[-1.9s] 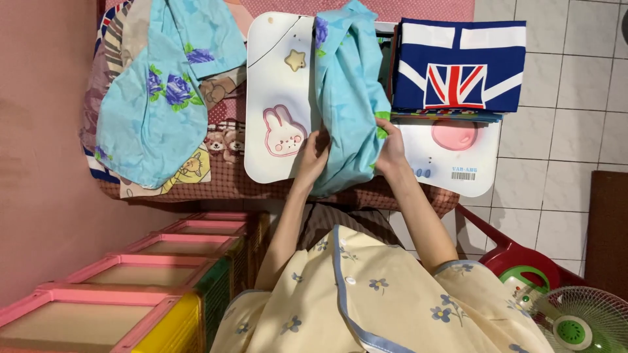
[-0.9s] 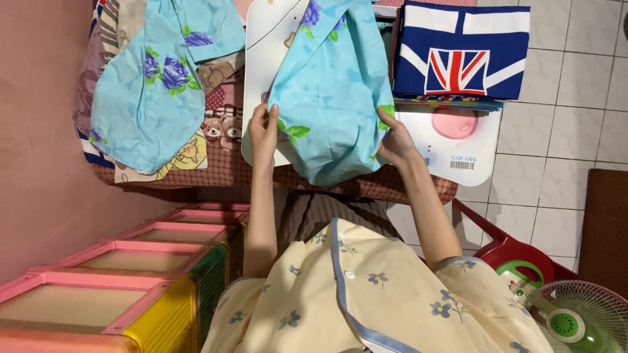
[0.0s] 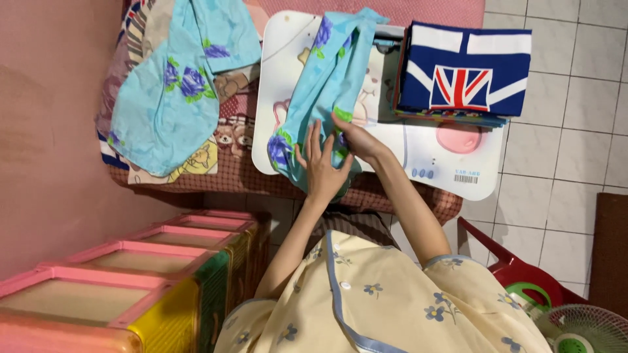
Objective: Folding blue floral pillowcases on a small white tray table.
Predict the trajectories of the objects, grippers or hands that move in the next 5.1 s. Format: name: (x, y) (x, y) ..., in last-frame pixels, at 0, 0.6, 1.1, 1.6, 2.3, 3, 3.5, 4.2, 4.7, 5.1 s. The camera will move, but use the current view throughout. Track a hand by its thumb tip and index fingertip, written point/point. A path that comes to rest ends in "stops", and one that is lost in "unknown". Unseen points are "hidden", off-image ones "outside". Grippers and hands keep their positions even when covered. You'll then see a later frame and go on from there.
blue floral pillowcase: (326, 93) (329, 87) (341, 65) (318, 80) (322, 74) (325, 99) (327, 96) (324, 95) (324, 68) (324, 71)
left hand: (351, 152)/(337, 133) (315, 126)/(321, 117) (315, 112)/(331, 111) (286, 106)/(300, 108) (270, 107)/(273, 101) (276, 169)/(256, 167) (287, 79)/(274, 68) (293, 27)/(292, 6) (287, 22)/outside (278, 55)/(274, 23)
right hand: (335, 114)/(328, 120) (371, 27)/(364, 37) outside (359, 68)/(369, 59) (399, 64)/(410, 44) (382, 143)/(383, 127) (377, 95)/(389, 82) (380, 59)/(367, 63) outside (393, 38)/(393, 20)

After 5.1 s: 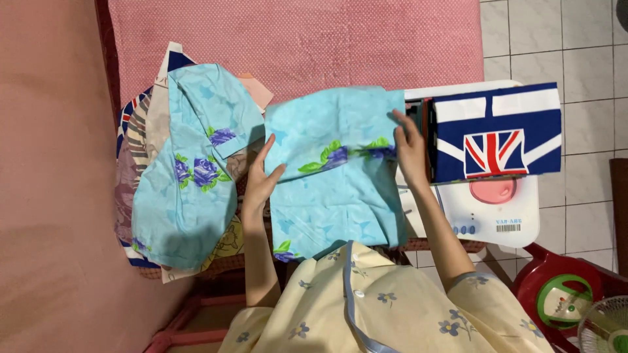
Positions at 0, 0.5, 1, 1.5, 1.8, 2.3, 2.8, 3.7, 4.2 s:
blue floral pillowcase: (336, 172) (346, 186) (339, 194) (332, 200) (330, 186) (332, 176) (335, 185) (333, 188) (336, 193)
left hand: (287, 163)/(276, 133) (296, 226)/(286, 196) (280, 237)/(261, 222) (246, 177)/(241, 167) (255, 149)/(240, 138) (266, 204)/(267, 204) (248, 163)/(249, 164) (331, 245)/(327, 246) (360, 265)/(344, 266)
right hand: (398, 128)/(394, 110) (413, 200)/(396, 181) (407, 213)/(423, 194) (415, 159)/(409, 154) (391, 135)/(401, 107) (403, 184)/(399, 187) (425, 145)/(417, 154) (402, 217)/(396, 220) (384, 252)/(399, 229)

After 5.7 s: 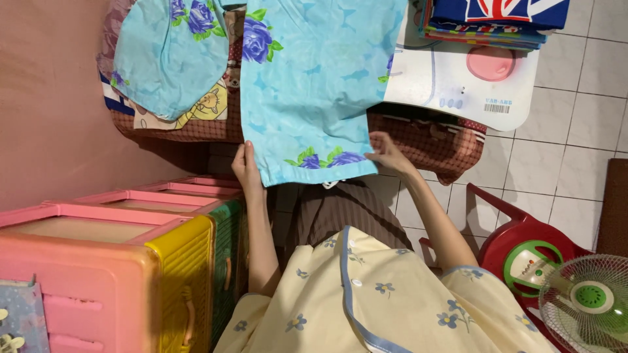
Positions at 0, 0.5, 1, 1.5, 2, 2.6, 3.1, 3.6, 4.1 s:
blue floral pillowcase: (314, 78) (314, 77) outside outside outside outside outside outside outside
left hand: (249, 141)/(258, 145) (241, 135)/(250, 152) (240, 3)/(253, 9) outside outside outside outside outside outside
right hand: (360, 156)/(367, 134) (392, 153)/(386, 132) (416, 46)/(409, 34) outside outside outside outside outside outside

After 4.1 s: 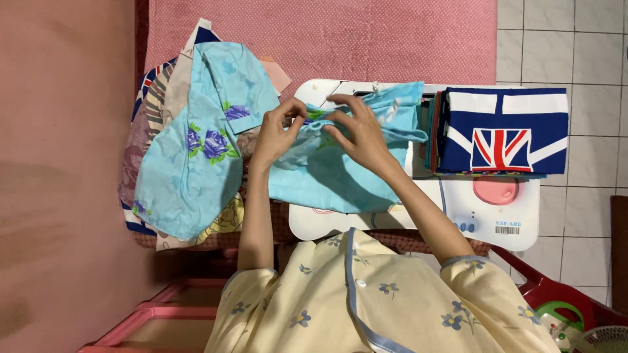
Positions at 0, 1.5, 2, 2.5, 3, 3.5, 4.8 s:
blue floral pillowcase: (339, 157) (324, 263) (363, 338) (365, 352) (364, 321) (354, 263) (338, 153)
left hand: (301, 114)/(306, 114) (272, 269)/(269, 266) (307, 351)/(309, 348) outside (304, 329)/(296, 324) (286, 252)/(277, 244) (276, 73)/(273, 69)
right hand: (325, 128)/(325, 124) (376, 234)/(372, 228) (417, 334)/(412, 327) (422, 342)/(427, 335) (431, 308)/(431, 303) (430, 244)/(430, 237) (401, 71)/(415, 53)

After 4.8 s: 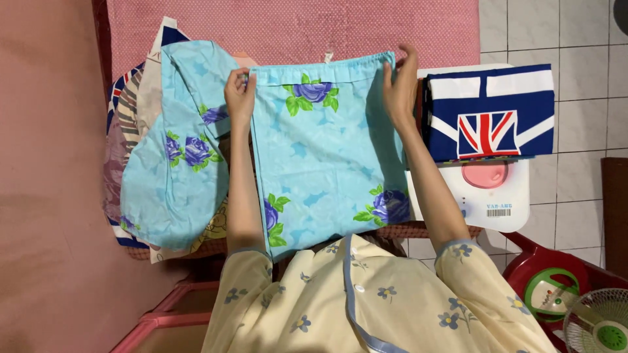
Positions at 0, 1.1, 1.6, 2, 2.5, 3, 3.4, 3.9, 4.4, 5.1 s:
blue floral pillowcase: (329, 155) (330, 154) (337, 158) (339, 156) (337, 157) (338, 169) (341, 180) (341, 196) (353, 233) (363, 234)
left hand: (254, 77)/(250, 73) (264, 161)/(263, 173) (266, 174)/(267, 188) (276, 194)/(275, 198) (272, 205)/(270, 204) (279, 237)/(276, 236) (280, 250)/(276, 248) (293, 272)/(293, 271) (296, 307)/(301, 315) (284, 295)/(290, 308)
right hand: (387, 63)/(400, 42) (398, 137)/(399, 134) (412, 167)/(405, 177) (412, 176)/(413, 180) (411, 193)/(412, 194) (416, 232)/(414, 224) (416, 240)/(416, 234) (400, 256)/(398, 247) (422, 281)/(418, 284) (452, 266)/(447, 273)

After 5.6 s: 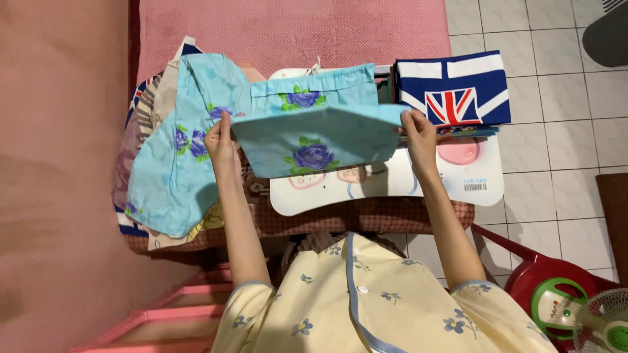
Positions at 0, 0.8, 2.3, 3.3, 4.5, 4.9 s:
blue floral pillowcase: (316, 127) (316, 123) (318, 127) (307, 231) (341, 312) (358, 277)
left hand: (223, 113)/(235, 118) (250, 104)/(244, 86) (263, 182)/(259, 178) (242, 273)/(238, 270) (280, 331)/(275, 328) (284, 274)/(279, 276)
right hand: (404, 113)/(397, 114) (376, 108)/(369, 86) (378, 178)/(374, 169) (388, 240)/(382, 234) (418, 309)/(417, 303) (435, 246)/(435, 241)

